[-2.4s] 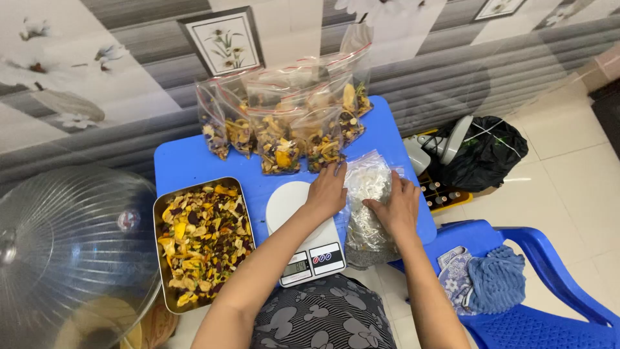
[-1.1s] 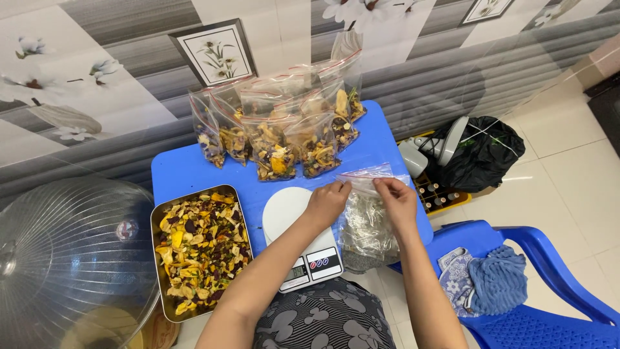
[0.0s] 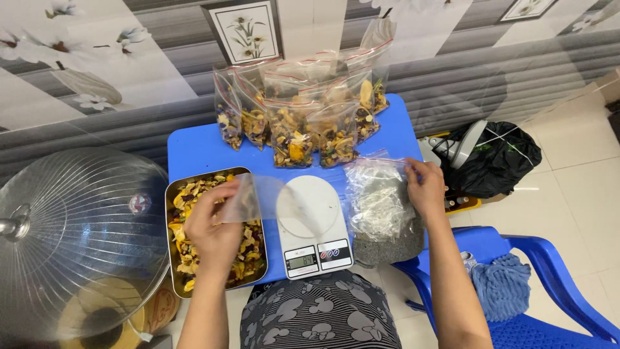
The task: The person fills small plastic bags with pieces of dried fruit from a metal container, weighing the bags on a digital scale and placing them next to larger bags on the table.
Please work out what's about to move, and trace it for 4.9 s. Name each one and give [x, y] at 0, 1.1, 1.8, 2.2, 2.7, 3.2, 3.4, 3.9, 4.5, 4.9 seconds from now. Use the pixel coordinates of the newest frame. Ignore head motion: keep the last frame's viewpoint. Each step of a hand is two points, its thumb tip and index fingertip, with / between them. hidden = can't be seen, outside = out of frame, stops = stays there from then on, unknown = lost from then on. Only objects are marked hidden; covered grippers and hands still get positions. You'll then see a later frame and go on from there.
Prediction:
small clear zip bag: [271, 199] [218, 259] [211, 237] [210, 221] [197, 218] [180, 257] [182, 255] [186, 275] [200, 266] [208, 263]
left hand: [238, 190]/[238, 193] [195, 260]/[208, 246] [222, 244]/[190, 223] [203, 252]/[188, 231] [236, 246]/[218, 227] [244, 253]/[193, 236] [202, 258]/[145, 225] [204, 282]/[152, 250] [213, 280]/[178, 241] [224, 270]/[189, 227]
right hand: [407, 169]/[407, 163] [231, 251]/[221, 234] [236, 240]/[217, 214] [250, 215]/[237, 200] [219, 229]/[208, 203] [220, 227]/[197, 248] [209, 219]/[197, 231] [230, 264]/[216, 235] [236, 245]/[226, 235] [219, 257]/[210, 247]

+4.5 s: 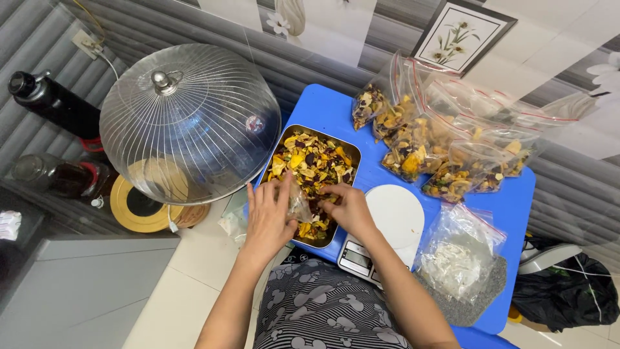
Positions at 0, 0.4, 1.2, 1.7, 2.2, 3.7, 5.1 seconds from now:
small clear zip bag: [289, 206] [298, 207] [293, 192] [267, 193] [282, 197] [298, 197] [295, 195]
left hand: [290, 223]/[290, 174] [306, 222]/[306, 169] [307, 209]/[278, 151] [286, 207]/[248, 151] [288, 213]/[270, 159] [306, 212]/[293, 158] [296, 209]/[289, 158]
right hand: [323, 207]/[319, 194] [315, 209]/[310, 196] [328, 167]/[317, 157] [316, 216]/[314, 185] [318, 206]/[314, 193] [309, 186]/[303, 180] [323, 197]/[321, 188]

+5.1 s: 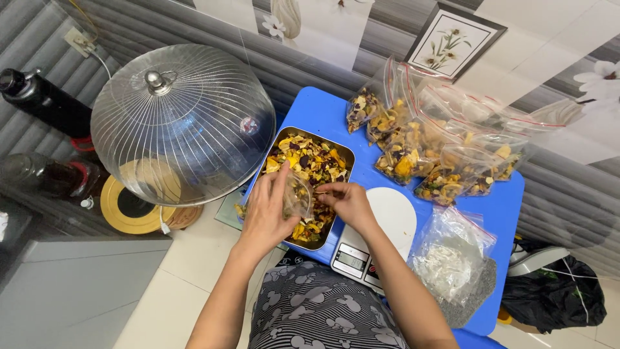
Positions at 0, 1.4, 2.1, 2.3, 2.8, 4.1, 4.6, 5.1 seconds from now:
small clear zip bag: [294, 199] [263, 200] [278, 205] [284, 204] [299, 200] [299, 192] [244, 171] [269, 182]
left hand: [294, 213]/[287, 162] [281, 212]/[245, 162] [291, 217]/[261, 169] [296, 218]/[269, 170] [303, 214]/[289, 165] [311, 206]/[300, 151] [267, 186]/[236, 131] [280, 197]/[268, 144]
right hand: [320, 201]/[318, 192] [339, 193]/[333, 185] [329, 220]/[323, 194] [328, 229]/[322, 196] [331, 206]/[323, 199] [312, 184]/[299, 174] [280, 206]/[286, 187] [313, 201]/[311, 190]

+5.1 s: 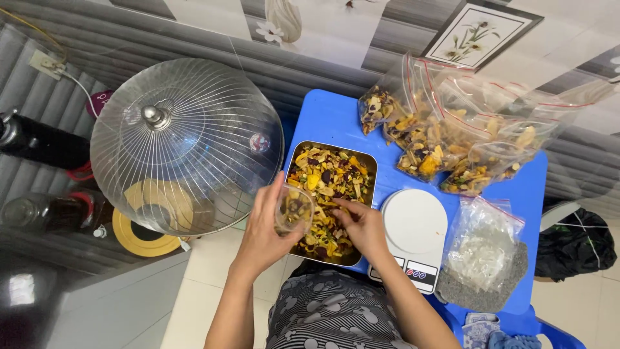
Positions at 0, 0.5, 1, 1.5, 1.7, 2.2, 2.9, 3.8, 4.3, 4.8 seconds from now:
small clear zip bag: [293, 210] [317, 212] [295, 225] [284, 215] [279, 223] [300, 221] [320, 219] [302, 219] [299, 222] [315, 222]
pale yellow dried fruit slice: hidden hidden hidden hidden hidden [338, 209] [357, 199] hidden hidden hidden
left hand: [307, 225]/[284, 170] [324, 224]/[322, 175] [332, 233]/[332, 180] [302, 226]/[269, 175] [299, 236]/[260, 186] [315, 233]/[285, 181] [329, 229]/[322, 177] [316, 235]/[290, 178] [314, 237]/[285, 183] [323, 239]/[306, 185]
right hand: [335, 214]/[332, 204] [357, 208]/[357, 197] [342, 226]/[329, 220] [339, 215]/[334, 209] [314, 224]/[321, 200] [335, 218]/[340, 207] [355, 198]/[365, 186] [355, 205]/[351, 198] [344, 225]/[342, 210] [345, 220]/[339, 211]

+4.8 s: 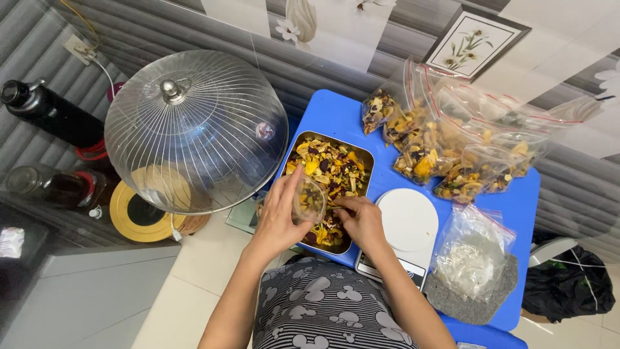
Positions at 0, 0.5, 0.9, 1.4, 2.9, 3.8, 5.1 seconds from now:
small clear zip bag: [306, 202] [310, 199] [295, 208] [299, 208] [307, 199] [299, 209] [276, 198]
left hand: [312, 220]/[301, 165] [314, 215]/[310, 163] [321, 220]/[322, 166] [321, 221]/[320, 169] [313, 214]/[302, 162] [328, 219]/[329, 167] [292, 216]/[261, 161]
right hand: [337, 212]/[333, 204] [346, 194]/[351, 180] [329, 208]/[320, 201] [321, 209]/[316, 207] [335, 218]/[331, 209] [332, 209]/[324, 198] [304, 181]/[304, 163]

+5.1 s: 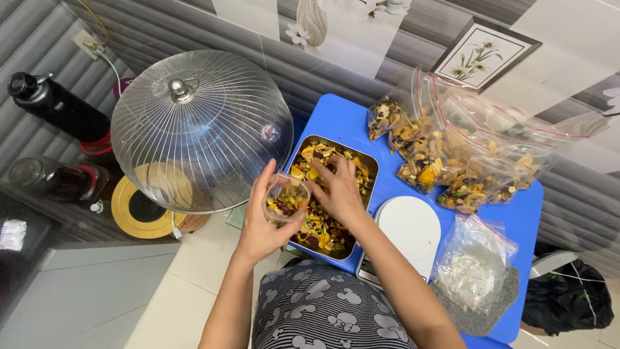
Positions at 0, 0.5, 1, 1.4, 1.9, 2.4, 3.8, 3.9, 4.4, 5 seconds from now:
small clear zip bag: [286, 199] [293, 198] [311, 201] [318, 203] [300, 211] [294, 195] [302, 210] [302, 211] [297, 198] [298, 196]
orange dried fruit piece: hidden hidden hidden [357, 198] [331, 199] [301, 200] hidden hidden [303, 203] [302, 199]
oval dried banana slice: hidden [341, 204] [341, 204] [341, 204] [341, 204] [341, 204] hidden hidden [289, 203] [289, 200]
left hand: [301, 217]/[273, 161] [305, 216]/[285, 160] [320, 220]/[308, 162] [326, 220]/[321, 165] [331, 227]/[337, 175] [309, 210]/[286, 156] [336, 227]/[334, 175] [334, 227]/[334, 174] [312, 213]/[287, 158] [313, 211]/[288, 159]
right hand: [312, 183]/[313, 165] [334, 207]/[333, 193] [349, 205]/[343, 199] [362, 194]/[361, 184] [334, 217]/[327, 211] [358, 200]/[353, 192] [331, 214]/[327, 204] [332, 217]/[324, 211] [354, 183]/[340, 170] [339, 215]/[340, 188]

